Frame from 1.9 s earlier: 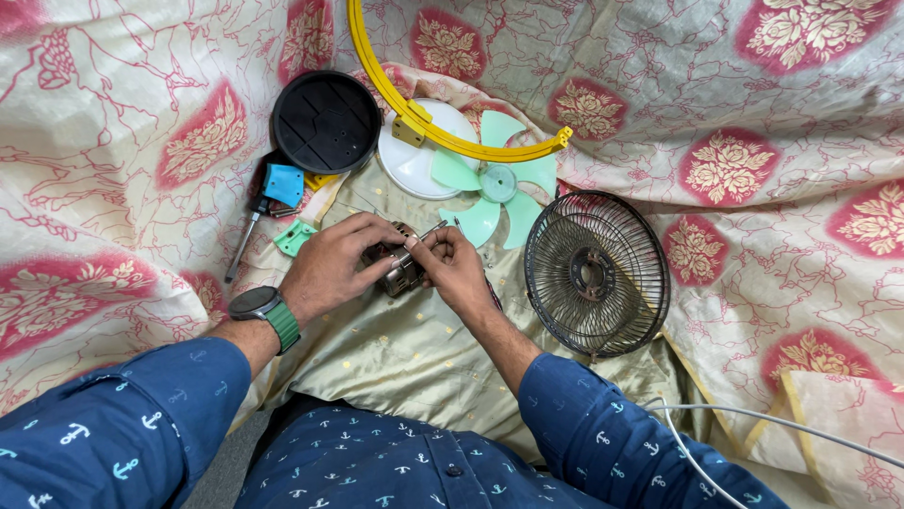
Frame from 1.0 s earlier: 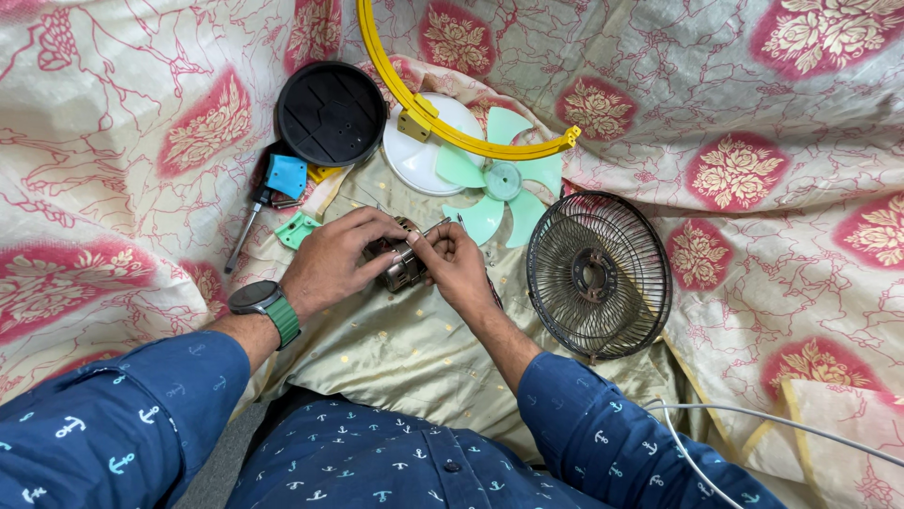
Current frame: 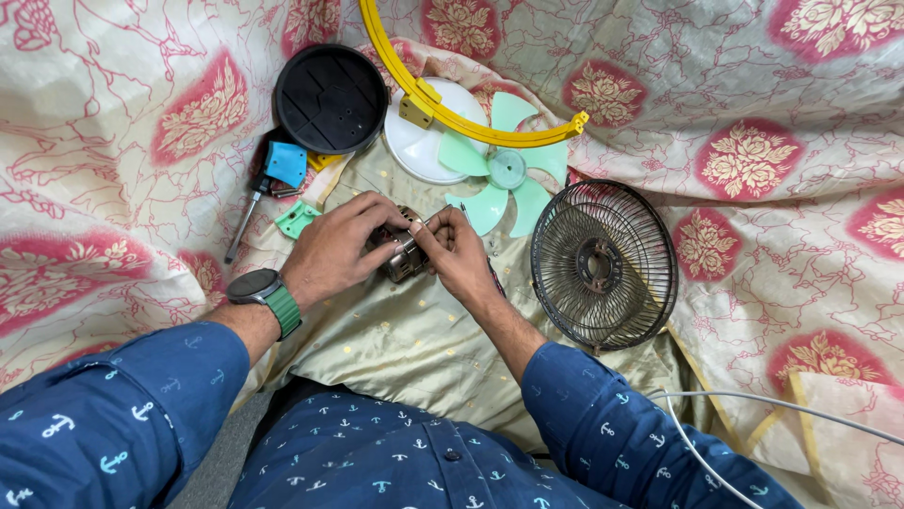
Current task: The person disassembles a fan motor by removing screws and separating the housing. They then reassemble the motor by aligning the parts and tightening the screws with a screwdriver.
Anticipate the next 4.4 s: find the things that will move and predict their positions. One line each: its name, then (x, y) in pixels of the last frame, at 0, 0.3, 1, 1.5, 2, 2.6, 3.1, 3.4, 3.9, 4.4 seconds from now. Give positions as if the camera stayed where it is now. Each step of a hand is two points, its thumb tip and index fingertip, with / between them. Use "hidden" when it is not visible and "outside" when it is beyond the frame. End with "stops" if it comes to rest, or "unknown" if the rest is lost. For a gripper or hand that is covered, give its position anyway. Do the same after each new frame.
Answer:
right hand: (414, 228)/(429, 232) (419, 231)/(428, 232) (417, 227)/(431, 233) (417, 223)/(429, 228) (417, 230)/(430, 231) (423, 236)/(432, 232) (419, 233)/(429, 235) (419, 229)/(430, 235) (424, 235)/(430, 233) (421, 233)/(416, 215)

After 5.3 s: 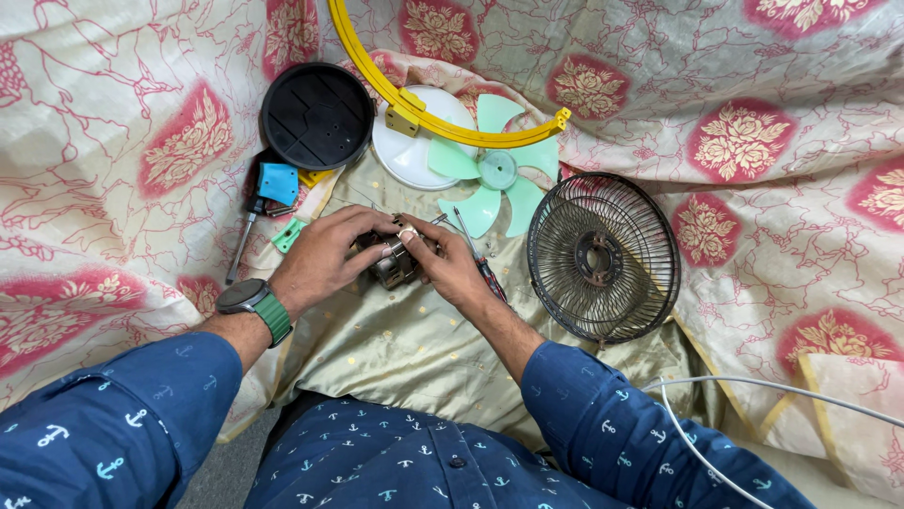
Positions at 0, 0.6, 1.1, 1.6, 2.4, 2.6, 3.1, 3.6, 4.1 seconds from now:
right hand: (406, 236)/(400, 217) (421, 227)/(403, 230) (408, 239)/(406, 233) (407, 233)/(402, 234) (406, 235)/(403, 236) (406, 234)/(405, 235) (408, 237)/(402, 242) (405, 233)/(402, 237) (408, 233)/(404, 234)

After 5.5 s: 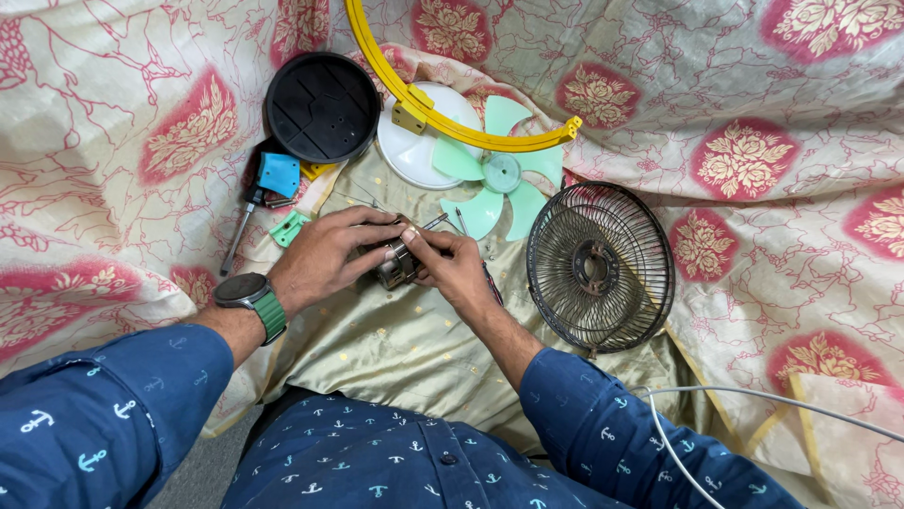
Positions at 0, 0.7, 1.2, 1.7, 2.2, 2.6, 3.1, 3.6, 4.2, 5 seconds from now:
left hand: (385, 256)/(400, 229) (391, 254)/(403, 228) (389, 251)/(403, 226) (385, 251)/(401, 225) (384, 253)/(400, 227) (391, 263)/(398, 229) (391, 260)/(401, 227) (400, 245)/(391, 229) (400, 231)/(388, 228) (386, 238)/(367, 212)
right hand: (410, 237)/(406, 238) (410, 232)/(407, 233) (411, 237)/(407, 236) (411, 237)/(404, 233) (410, 235)/(404, 235) (408, 235)/(406, 234) (409, 234)/(408, 226) (412, 244)/(414, 221) (407, 250)/(413, 223) (403, 233)/(409, 234)

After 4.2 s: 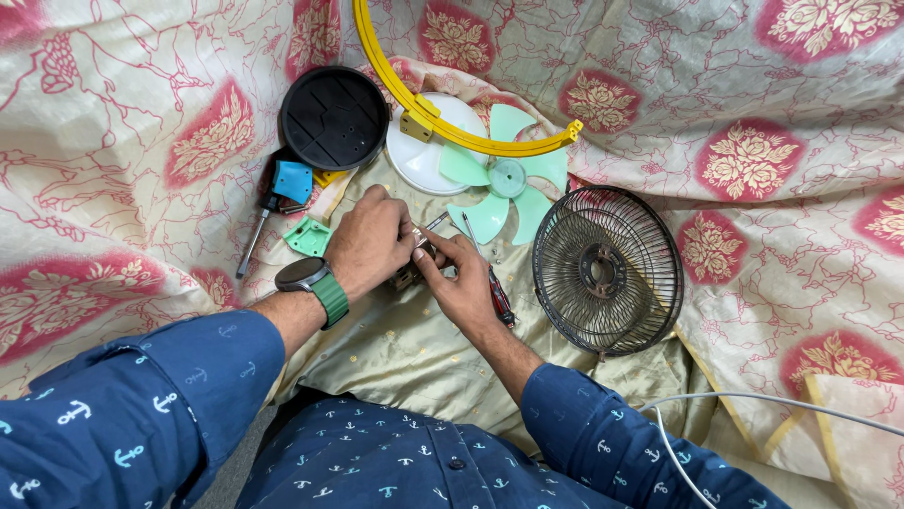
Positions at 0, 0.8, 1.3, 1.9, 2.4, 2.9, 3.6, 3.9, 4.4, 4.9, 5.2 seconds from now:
metal fan motor: (401, 259) (394, 253) (392, 254) (393, 252) (393, 253) (397, 268) (412, 270) (400, 243) (385, 233) stops
left hand: (409, 237)/(398, 234) (396, 244)/(377, 219) (387, 236)/(375, 222) (389, 247)/(385, 221) (393, 255)/(386, 223) (398, 283)/(420, 232) (401, 303)/(422, 241) (412, 275)/(389, 215) (401, 264)/(369, 203) (400, 272)/(375, 210) (400, 272)/(372, 208)
right hand: (416, 256)/(422, 229) (413, 239)/(418, 240) (414, 239)/(414, 227) (414, 238)/(410, 247) (415, 235)/(414, 245) (416, 248)/(417, 244) (477, 246)/(479, 226) (476, 261)/(485, 243) (489, 257)/(487, 242) (477, 262)/(479, 236) (488, 252)/(483, 231)

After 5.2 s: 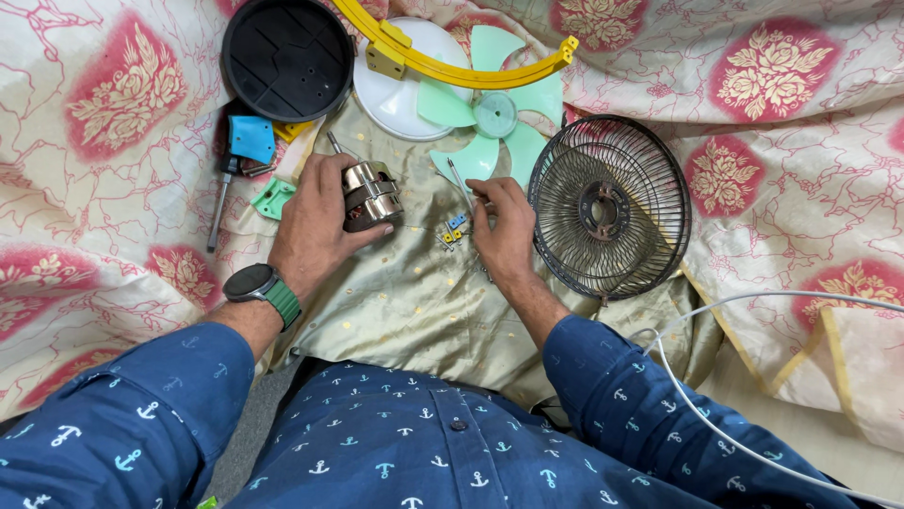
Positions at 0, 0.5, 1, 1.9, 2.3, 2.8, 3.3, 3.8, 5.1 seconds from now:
left hand: (386, 230)/(348, 164) (390, 231)/(347, 165) (383, 233)/(378, 185) (389, 229)/(364, 153) (391, 244)/(363, 161) (386, 236)/(351, 165) (391, 234)/(345, 166) stops
right hand: (478, 202)/(471, 180) (454, 248)/(451, 238) (452, 252)/(444, 242) (457, 247)/(449, 235) (447, 232)/(436, 219) (463, 210)/(459, 196) (482, 198)/(475, 186) (445, 226)/(455, 214) (443, 249)/(458, 246)

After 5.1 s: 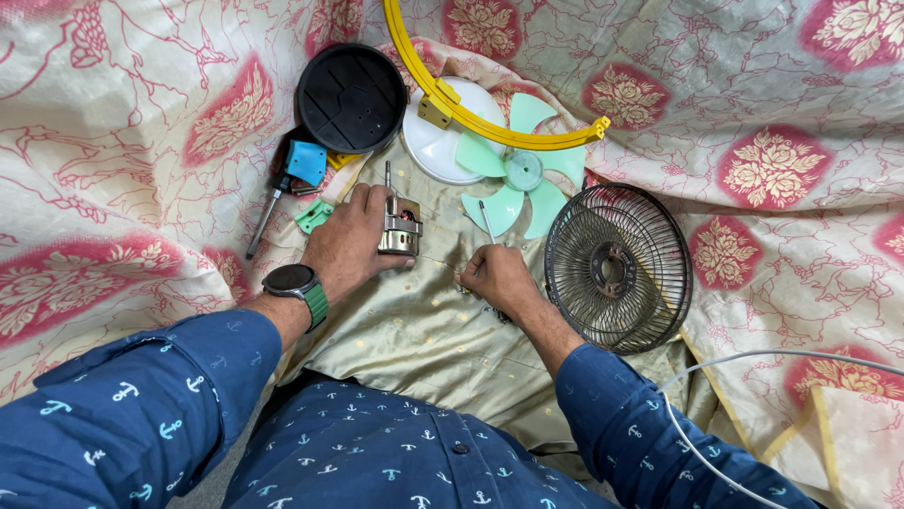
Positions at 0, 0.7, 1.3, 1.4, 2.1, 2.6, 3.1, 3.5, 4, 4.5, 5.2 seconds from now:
left hand: (408, 265)/(382, 194) (411, 263)/(386, 196) (410, 264)/(384, 195) (410, 263)/(384, 194) (410, 259)/(384, 193) (415, 259)/(399, 188) (458, 271)/(459, 249) (455, 264)/(451, 256) (447, 257)/(443, 247) (447, 251)/(449, 241) (449, 245)/(456, 228)
right hand: (461, 280)/(476, 280) (466, 281)/(473, 283) (466, 283)/(475, 278) (466, 282)/(477, 278) (480, 273)/(490, 271) (463, 263)/(467, 263) (466, 250)/(462, 249) (467, 254)/(462, 249) (460, 254)/(452, 248) (460, 246)/(451, 252) (455, 260)/(449, 258)

